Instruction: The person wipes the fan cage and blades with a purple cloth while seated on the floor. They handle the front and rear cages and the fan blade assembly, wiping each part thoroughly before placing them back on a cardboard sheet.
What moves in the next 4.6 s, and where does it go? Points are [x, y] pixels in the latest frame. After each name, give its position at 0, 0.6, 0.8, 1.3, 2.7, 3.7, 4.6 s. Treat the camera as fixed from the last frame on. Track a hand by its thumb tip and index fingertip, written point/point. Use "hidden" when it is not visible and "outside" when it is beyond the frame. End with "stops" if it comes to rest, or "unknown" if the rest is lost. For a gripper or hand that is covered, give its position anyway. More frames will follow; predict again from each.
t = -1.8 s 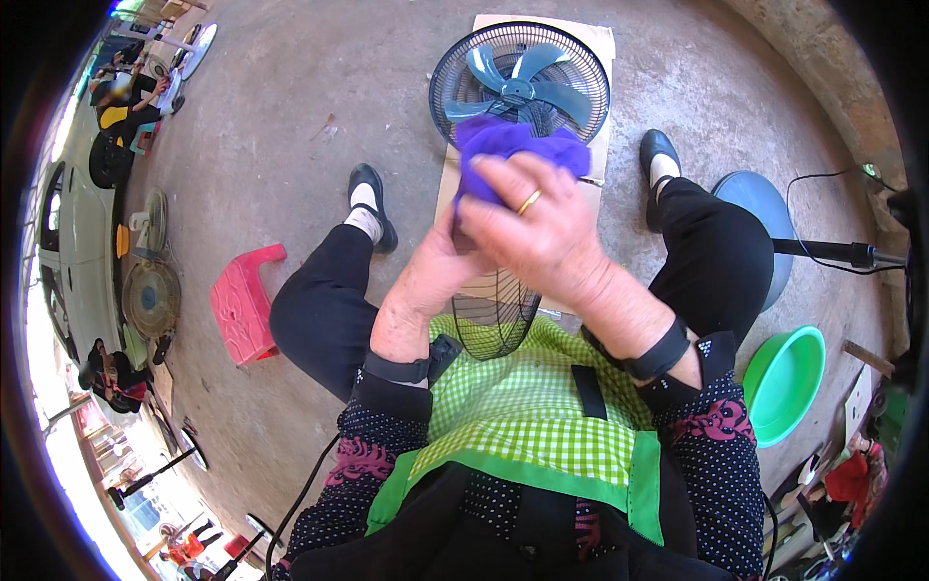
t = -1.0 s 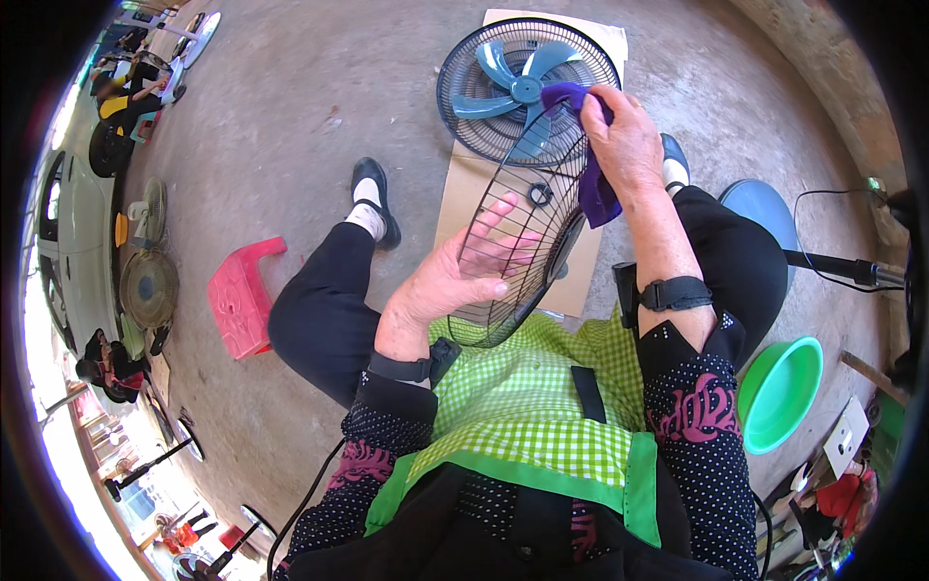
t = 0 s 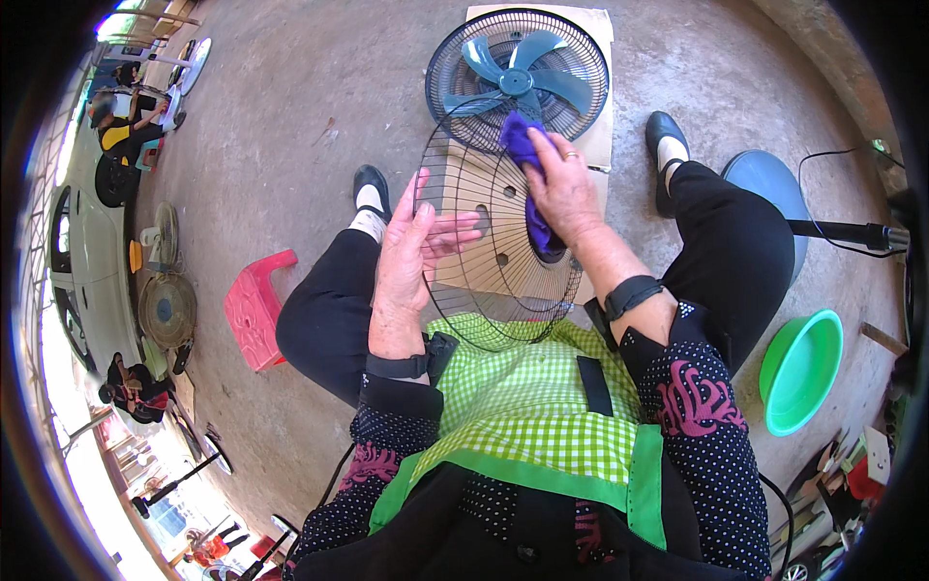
black wire front fan cage: [501, 225] [504, 225] [507, 225] [501, 230] [497, 223] [509, 225] [470, 240]
purple cloth: [528, 171] [447, 176] [462, 180] [526, 131] [566, 144] [506, 159] [557, 205]
left hand: [424, 203]/[427, 175] [395, 200]/[416, 180] [412, 203]/[425, 186] [431, 197]/[442, 195] [424, 211]/[419, 221] [417, 208]/[415, 216] [388, 211]/[389, 221]
right hand: [528, 169]/[531, 134] [429, 246]/[404, 199] [426, 231]/[404, 196] [536, 105]/[533, 78] [525, 121]/[531, 89] [443, 257]/[396, 233] [561, 226]/[531, 190]

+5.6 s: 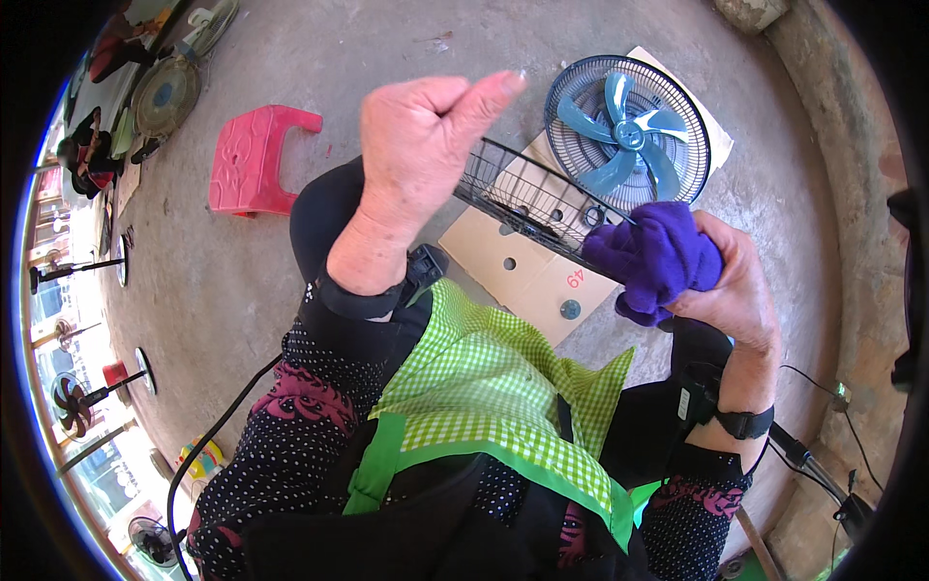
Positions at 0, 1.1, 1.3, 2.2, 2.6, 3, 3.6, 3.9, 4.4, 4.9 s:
black wire front fan cage: [531, 203] [520, 202] [513, 189] [533, 199] [517, 169] [513, 193] [553, 193] [529, 191] [493, 172] [540, 191]
purple cloth: [653, 259] [625, 257] [647, 271] [587, 298] [562, 266] [623, 295] [600, 297] [582, 303] [612, 287] [590, 295]
left hand: [521, 86]/[450, 134] [575, 102]/[506, 130] [493, 53]/[432, 107] [606, 180]/[541, 197] [552, 140]/[483, 166] [374, 43]/[362, 110] [599, 226]/[545, 223] [541, 149]/[468, 191] [280, 62]/[306, 139] [557, 219]/[502, 207]
right hand: [657, 301]/[659, 238] [622, 304]/[622, 238] [639, 325]/[640, 245] [558, 329]/[577, 283] [554, 305]/[570, 280] [617, 334]/[639, 309] [601, 318]/[615, 297] [583, 327]/[596, 293] [606, 331]/[620, 308] [597, 323]/[607, 298]

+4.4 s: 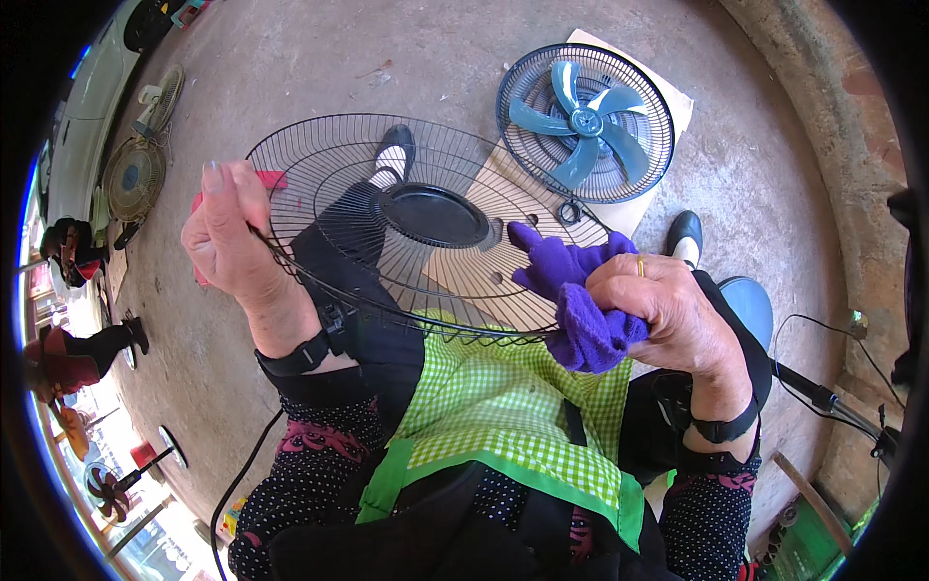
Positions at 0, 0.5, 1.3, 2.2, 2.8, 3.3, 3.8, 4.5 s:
black wire front fan cage: [433, 221] [490, 220] [410, 183] [519, 128] [619, 167] [606, 160] [623, 206] [607, 205]
purple cloth: [584, 296] [563, 308] [559, 274] [573, 306] [651, 137] [565, 227] [679, 157] [561, 178]
left hand: [212, 164]/[258, 226] [510, 247]/[455, 246] [177, 261]/[254, 269] [389, 212]/[373, 102] [484, 320]/[447, 135] [472, 288]/[457, 134] [502, 313]/[506, 155] [484, 296]/[492, 147]
right hand: [586, 340]/[594, 316] [576, 334]/[579, 309] [571, 334]/[560, 315] [590, 334]/[587, 297] [652, 182]/[676, 119] [523, 288]/[507, 220] [728, 127]/[739, 102] [525, 278]/[486, 215]

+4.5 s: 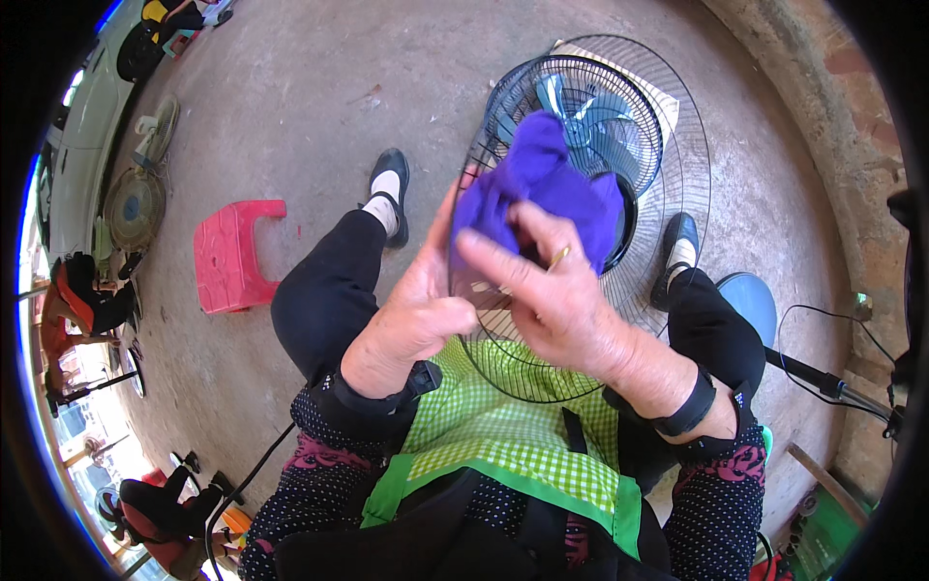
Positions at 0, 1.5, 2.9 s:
black wire front fan cage: [584, 218] [555, 264] [522, 146]
purple cloth: [537, 196] [655, 229] [738, 488]
left hand: [469, 315]/[470, 171] [474, 301]/[471, 179] [466, 165]/[443, 159]
right hand: [512, 294]/[465, 239] [679, 213]/[674, 182] [751, 478]/[765, 441]

